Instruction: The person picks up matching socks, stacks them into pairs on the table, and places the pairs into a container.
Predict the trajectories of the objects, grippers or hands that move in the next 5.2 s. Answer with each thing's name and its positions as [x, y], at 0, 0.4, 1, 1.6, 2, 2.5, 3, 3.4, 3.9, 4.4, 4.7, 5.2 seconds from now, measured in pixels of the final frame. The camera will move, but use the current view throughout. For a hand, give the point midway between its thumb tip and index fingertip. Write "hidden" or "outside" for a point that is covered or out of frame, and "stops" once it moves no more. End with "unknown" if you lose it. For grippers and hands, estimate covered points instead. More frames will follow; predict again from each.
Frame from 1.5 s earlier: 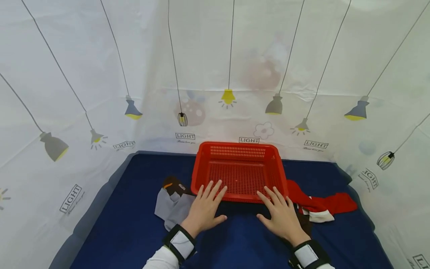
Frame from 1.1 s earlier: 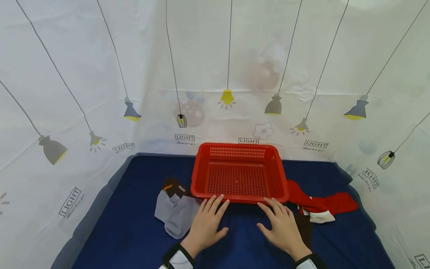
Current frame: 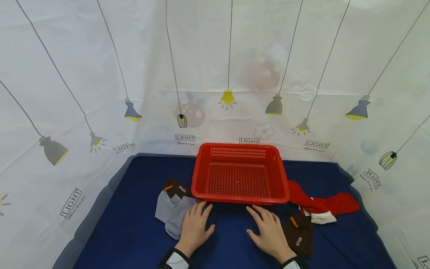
gray sock: [178, 217] [178, 217] [199, 209] [200, 209] [205, 211] [216, 215] [233, 220] [249, 222] [251, 223] [246, 222] [243, 224] [241, 225]
left hand: [214, 211] [204, 207] [198, 204] [196, 205] [200, 206] [212, 210] [229, 212] [244, 215] [247, 217] [241, 223] [234, 229] [232, 233]
right hand: [246, 215] [244, 216] [242, 219] [240, 220] [240, 221] [247, 219] [255, 221] [260, 220] [262, 220] [262, 219] [264, 217] [260, 218]

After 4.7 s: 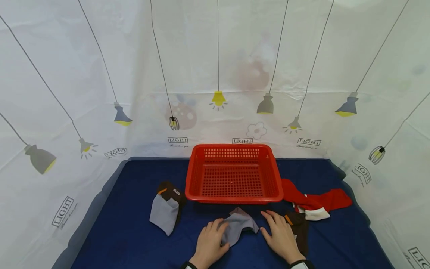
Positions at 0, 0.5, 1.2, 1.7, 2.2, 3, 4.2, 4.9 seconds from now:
gray sock: [238, 224] [236, 225] [237, 226] [230, 227] [221, 229] [209, 230] [204, 231] [205, 231]
left hand: [229, 229] [228, 234] [223, 232] [210, 231] [198, 232] [186, 229] [189, 226] [188, 229]
right hand: [259, 216] [254, 217] [252, 217] [249, 217] [243, 216] [229, 221] [219, 221] [222, 225]

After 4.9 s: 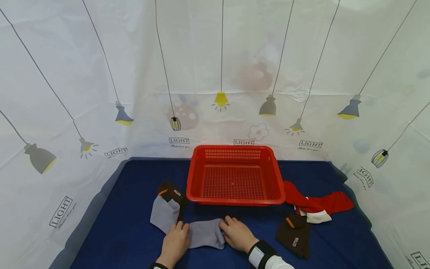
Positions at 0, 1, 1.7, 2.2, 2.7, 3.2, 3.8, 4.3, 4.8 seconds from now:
gray sock: [206, 233] [223, 238] [240, 240] [242, 239] [241, 235] stops
left hand: [189, 231] [199, 231] [213, 232] [215, 231] [214, 230] [217, 231] [217, 230] [192, 211] [179, 207]
right hand: [223, 227] [241, 229] [257, 232] [259, 231] [255, 227] [251, 226] [247, 228] stops

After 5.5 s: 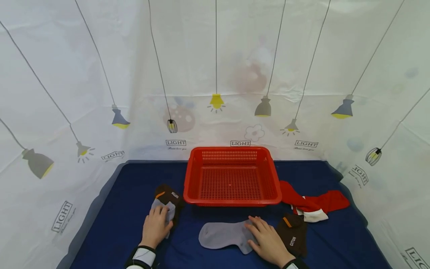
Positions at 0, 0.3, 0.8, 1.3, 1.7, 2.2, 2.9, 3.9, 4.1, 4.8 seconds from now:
gray sock: [165, 209] [163, 209] [167, 209] [185, 217] [202, 219] [219, 219] [224, 221] [215, 232] stops
left hand: [173, 212] [170, 213] [173, 215] [190, 221] [204, 224] [221, 224] [231, 224] [211, 228] [210, 230] [208, 232]
right hand: [244, 228] [244, 229] [244, 229] [242, 227] [243, 228] [243, 227] [241, 225] [217, 217] [212, 218] [213, 219]

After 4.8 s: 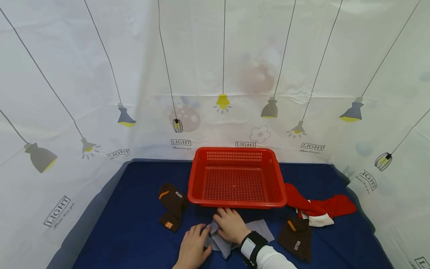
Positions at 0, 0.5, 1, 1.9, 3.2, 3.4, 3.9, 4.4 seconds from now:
gray sock: [218, 236] [218, 236] [218, 235] [220, 239] [210, 231] [207, 230] [198, 229] [193, 230]
left hand: [212, 233] [208, 233] [208, 233] [217, 226] [197, 223] [193, 222] [181, 225] [177, 228]
right hand: [216, 220] [216, 218] [217, 217] [218, 224] [225, 219] [224, 218] [223, 217] [218, 218]

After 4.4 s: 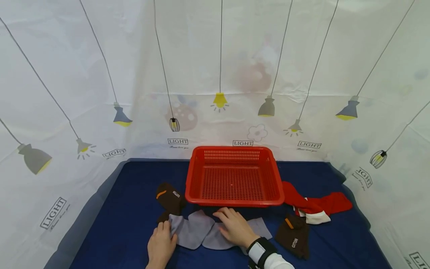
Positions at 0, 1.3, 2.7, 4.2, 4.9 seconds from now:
gray sock: [191, 229] [191, 231] [200, 230] [239, 233] [236, 234]
left hand: [175, 227] [181, 226] [187, 228] [219, 228] [213, 225]
right hand: [216, 217] [201, 220] [216, 218] [259, 222] [258, 217]

